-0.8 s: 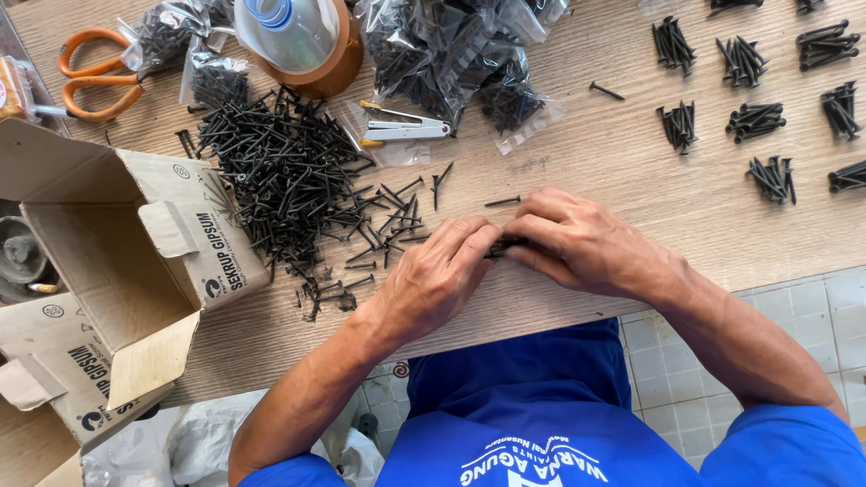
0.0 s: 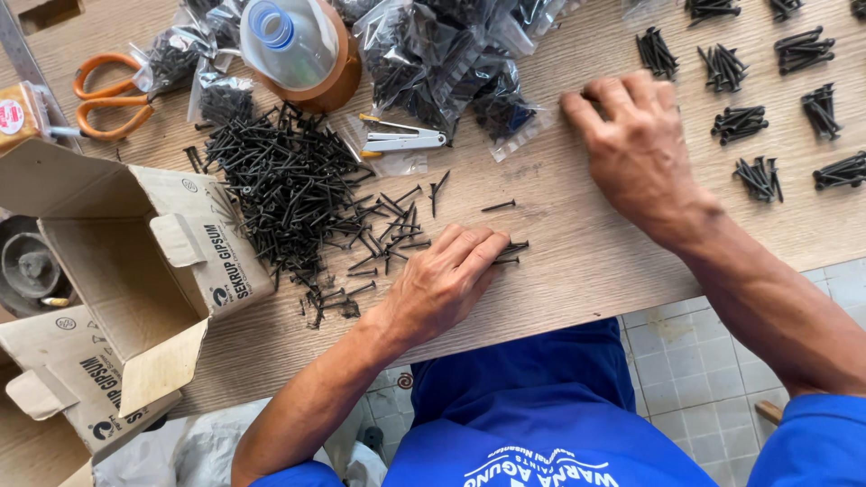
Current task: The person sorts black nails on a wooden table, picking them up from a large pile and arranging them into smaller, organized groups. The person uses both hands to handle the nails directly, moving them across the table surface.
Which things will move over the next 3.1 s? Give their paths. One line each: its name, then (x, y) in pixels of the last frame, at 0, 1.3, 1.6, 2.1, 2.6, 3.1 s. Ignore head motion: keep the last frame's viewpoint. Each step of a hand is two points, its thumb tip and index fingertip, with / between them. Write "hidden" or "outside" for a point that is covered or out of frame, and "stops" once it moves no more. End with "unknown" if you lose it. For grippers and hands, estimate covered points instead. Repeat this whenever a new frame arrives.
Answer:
small bunch of black nails: (507, 252) (509, 254) (502, 254) (664, 198) (654, 202) (653, 200)
left hand: (497, 264)/(504, 237) (486, 257)/(505, 239) (493, 266)/(507, 229) (498, 271)/(502, 231) (489, 248)/(488, 232) (390, 203)/(378, 187)
right hand: (592, 111)/(569, 90) (643, 137)/(641, 131) (512, 255)/(508, 243) (669, 202)/(670, 181) (662, 201)/(658, 187) (660, 202)/(656, 184)

